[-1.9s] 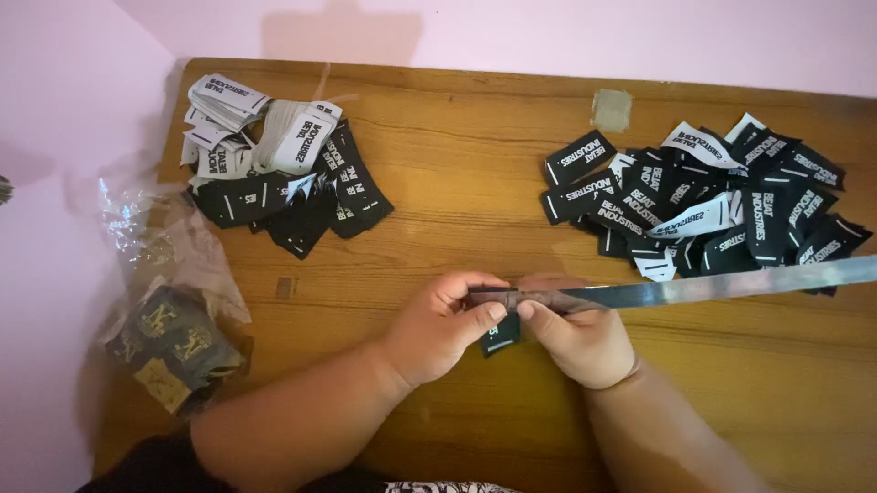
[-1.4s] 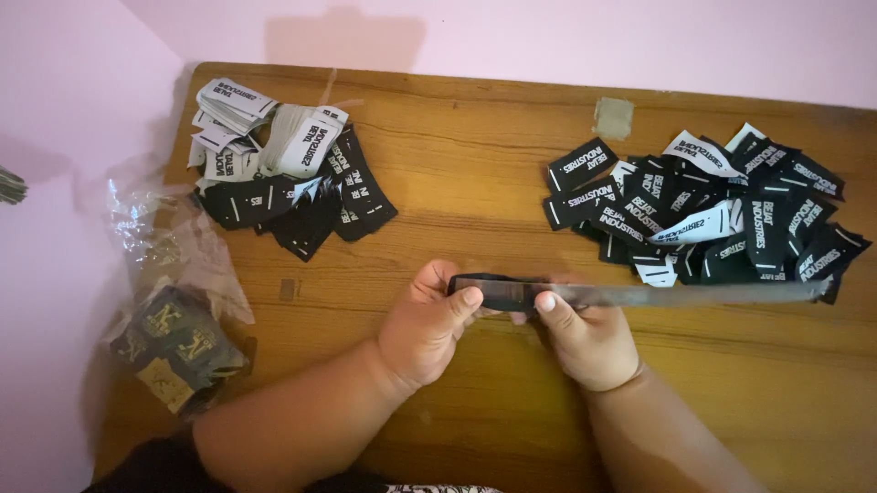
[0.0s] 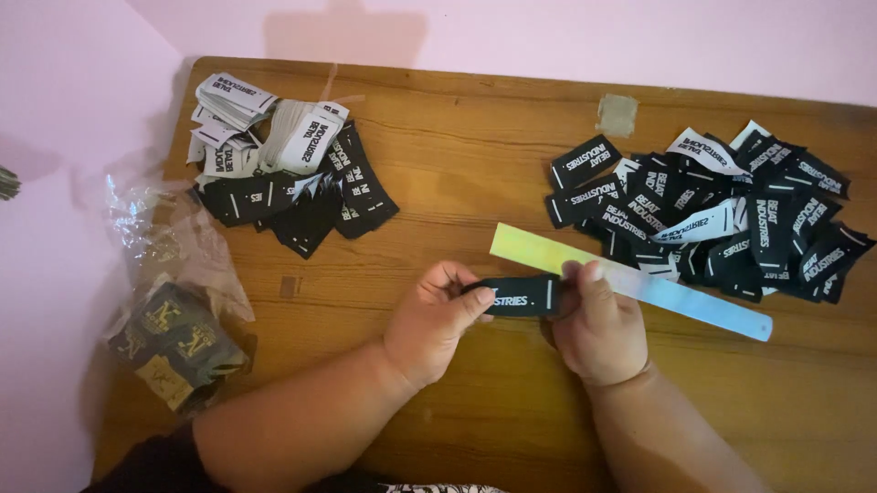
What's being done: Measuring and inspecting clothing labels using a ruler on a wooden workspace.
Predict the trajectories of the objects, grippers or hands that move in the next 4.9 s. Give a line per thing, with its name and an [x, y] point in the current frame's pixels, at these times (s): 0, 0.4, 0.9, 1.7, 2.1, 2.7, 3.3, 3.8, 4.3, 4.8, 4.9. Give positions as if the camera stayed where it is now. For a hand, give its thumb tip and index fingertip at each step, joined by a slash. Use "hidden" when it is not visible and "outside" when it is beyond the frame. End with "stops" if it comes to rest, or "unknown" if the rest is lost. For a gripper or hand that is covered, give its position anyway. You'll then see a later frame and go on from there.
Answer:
black clothing label: [511, 297] [509, 310] [506, 325] [502, 302] [514, 283] [504, 317] [496, 310] [465, 299] [474, 301] [507, 306] [518, 317]
left hand: [489, 294]/[475, 284] [489, 300]/[487, 289] [503, 316]/[499, 303] [468, 276]/[473, 275] [466, 277]/[471, 273] [504, 301]/[507, 307] [512, 325]/[516, 298] [469, 276]/[476, 267] [500, 315]/[486, 270] [508, 318]/[500, 273] [501, 305]/[490, 269]
right hand: [601, 266]/[560, 278] [578, 257]/[540, 281] [522, 322]/[513, 280] [535, 286]/[533, 293] [555, 272]/[544, 273] [511, 314]/[508, 332] [501, 323]/[512, 340] [487, 327]/[496, 329] [486, 342]/[487, 327] [509, 321]/[516, 312] [524, 313]/[525, 308]

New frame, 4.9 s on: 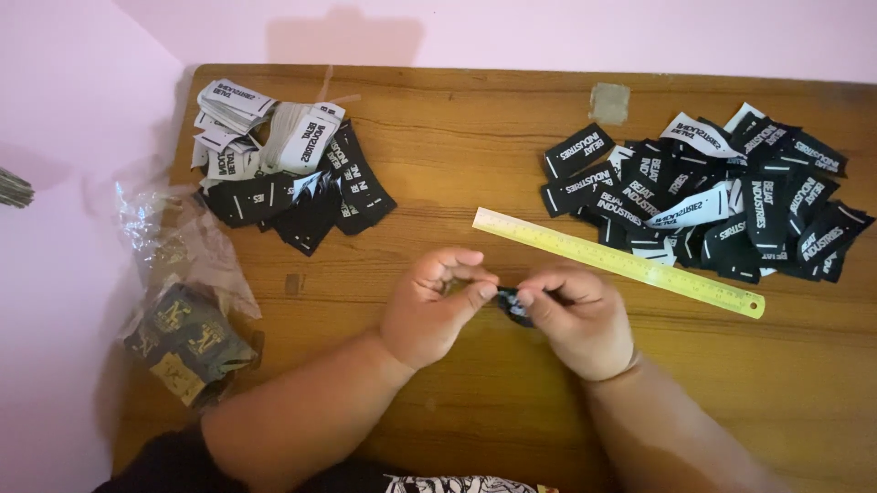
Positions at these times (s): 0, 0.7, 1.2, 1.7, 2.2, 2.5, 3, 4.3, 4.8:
steel ruler: [618, 263] [618, 263] [618, 263] [618, 263] [622, 264] [618, 295] [616, 326] [605, 327] [604, 330]
black clothing label: [514, 304] [507, 297] [488, 302] [545, 246] [602, 189] stops
black clothing label: hidden hidden hidden hidden hidden hidden [391, 189] [376, 227] [399, 231]
left hand: [496, 292]/[484, 258] [497, 304]/[499, 265] [465, 267]/[474, 263] [485, 292]/[487, 269] [386, 253]/[370, 216] [303, 207]/[276, 181] [352, 211]/[370, 197] [349, 181]/[389, 185] [379, 197]/[422, 197]
right hand: [518, 299]/[520, 295] [512, 299]/[516, 306] [490, 308]/[494, 303] [628, 233]/[597, 207] [516, 275]/[524, 251] [528, 276]/[531, 247] [533, 291]/[539, 255] [534, 310]/[526, 273] [538, 312]/[529, 278]

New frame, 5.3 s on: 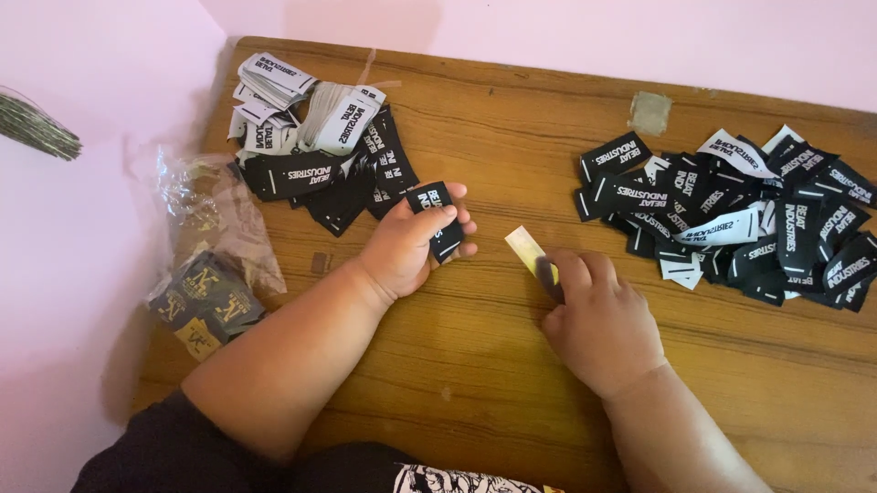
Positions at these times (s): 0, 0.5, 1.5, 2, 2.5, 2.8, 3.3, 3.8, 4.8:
steel ruler: [603, 342] [605, 343] [610, 345] [614, 340] [610, 340] [607, 337] [594, 306] [584, 311] [671, 297]
black clothing label: [437, 222] [440, 221] [434, 213] [440, 213] [442, 213] [435, 207] [451, 223] [472, 258] [499, 274]
left hand: [456, 211]/[464, 192] [458, 213]/[470, 203] [412, 173]/[464, 200] [441, 195]/[466, 203] [445, 216]/[469, 204] [433, 186]/[456, 195] [414, 191]/[478, 178] [480, 254]/[511, 248] [502, 277]/[504, 274]
right hand: [566, 311]/[560, 269] [566, 311]/[560, 279] [582, 329]/[575, 300] [576, 324]/[555, 292] [572, 329]/[575, 288] [558, 313]/[552, 296] [544, 285]/[559, 257] [527, 292]/[543, 262] [565, 318]/[529, 309]

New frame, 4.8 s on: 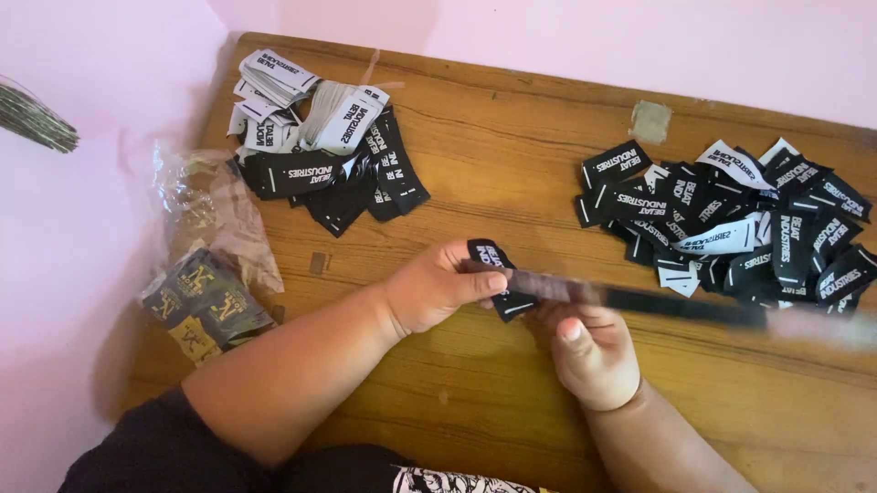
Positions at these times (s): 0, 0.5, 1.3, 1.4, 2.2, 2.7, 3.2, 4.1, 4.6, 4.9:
steel ruler: [671, 307] [641, 333] [662, 328] [667, 329] [665, 330] [666, 330] [667, 329] stops
black clothing label: [500, 279] [507, 261] [525, 275] stops
left hand: [503, 283]/[505, 280] [497, 271]/[500, 268] [494, 261]/[488, 253] [495, 262]/[490, 249] [495, 256]/[488, 246] stops
right hand: [567, 325]/[529, 316] [577, 302]/[552, 278] [555, 291]/[558, 281] [558, 290]/[559, 282] [567, 283]/[554, 281] [561, 290]/[558, 284] [572, 286]/[563, 282] [570, 288]/[564, 282] [576, 288]/[561, 284] [575, 290]/[556, 283]

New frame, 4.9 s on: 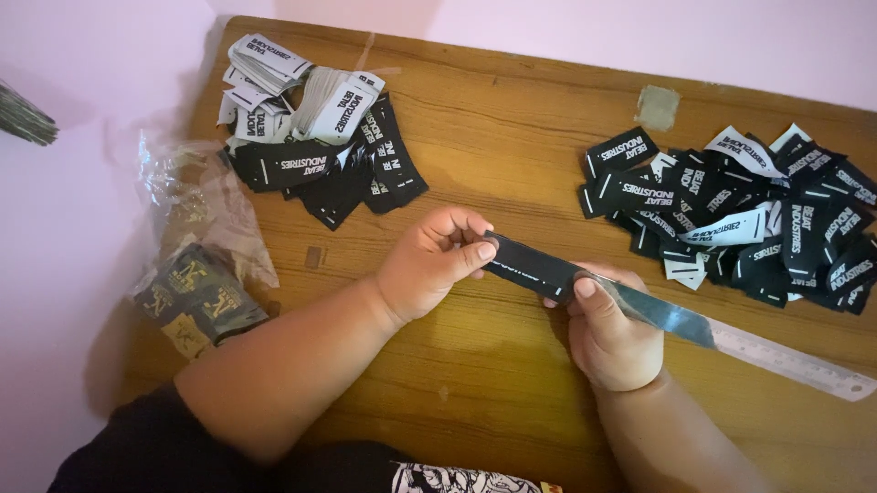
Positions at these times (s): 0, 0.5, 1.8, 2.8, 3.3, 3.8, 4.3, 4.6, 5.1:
steel ruler: [677, 319] [678, 320] [684, 318] [698, 341] [694, 341] [694, 317] [694, 326] [687, 306] [686, 307]
black clothing label: [529, 270] [529, 271] [497, 260] [508, 290] [507, 294] [532, 300] [533, 278] [529, 286] [530, 273]
left hand: [493, 249]/[488, 234] [493, 249]/[488, 234] [490, 248]/[492, 234] [498, 278]/[503, 266] [498, 280]/[497, 266] [499, 286]/[509, 263] [502, 282]/[505, 272] [501, 281]/[503, 267] [498, 277]/[502, 261]
right hand: [577, 285]/[558, 277] [575, 283]/[569, 269] [577, 286]/[575, 255] [546, 293]/[527, 276] [543, 291]/[537, 266] [547, 284]/[560, 270] [549, 296]/[560, 242] [567, 286]/[579, 246] [573, 289]/[583, 265]

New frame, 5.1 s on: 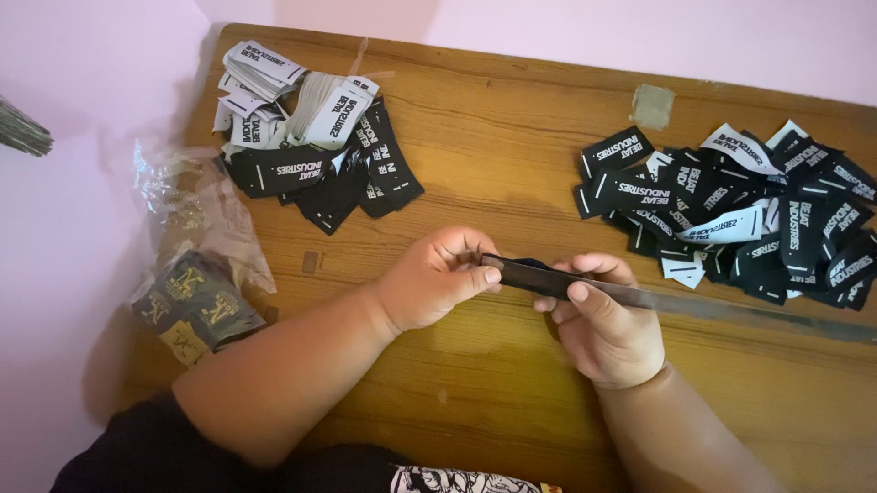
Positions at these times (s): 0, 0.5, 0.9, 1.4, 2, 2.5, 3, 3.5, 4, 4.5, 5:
steel ruler: [682, 305] [672, 298] [671, 297] [670, 296] [668, 294] [668, 299] [669, 302] [681, 294] [680, 313] [683, 316] [689, 327]
black clothing label: [526, 274] [524, 276] [527, 273] [528, 274] [527, 274] [526, 274] [524, 274] [514, 297] [501, 284] [509, 283] [507, 291]
left hand: [494, 278]/[498, 262] [494, 272]/[495, 253] [492, 267]/[488, 253] [490, 266]/[487, 248] [489, 267]/[489, 248] [489, 265]/[489, 250] [489, 265]/[487, 242] [499, 301]/[520, 272] [495, 282]/[501, 259] [495, 287]/[499, 257] [493, 285]/[499, 270]
right hand: [569, 289]/[579, 265] [570, 287]/[577, 265] [572, 283]/[579, 262] [571, 282]/[581, 262] [567, 281]/[573, 260] [565, 281]/[570, 265] [573, 285]/[578, 266] [536, 311]/[530, 276] [553, 292]/[554, 264] [568, 297]/[561, 256] [536, 283]/[534, 280]

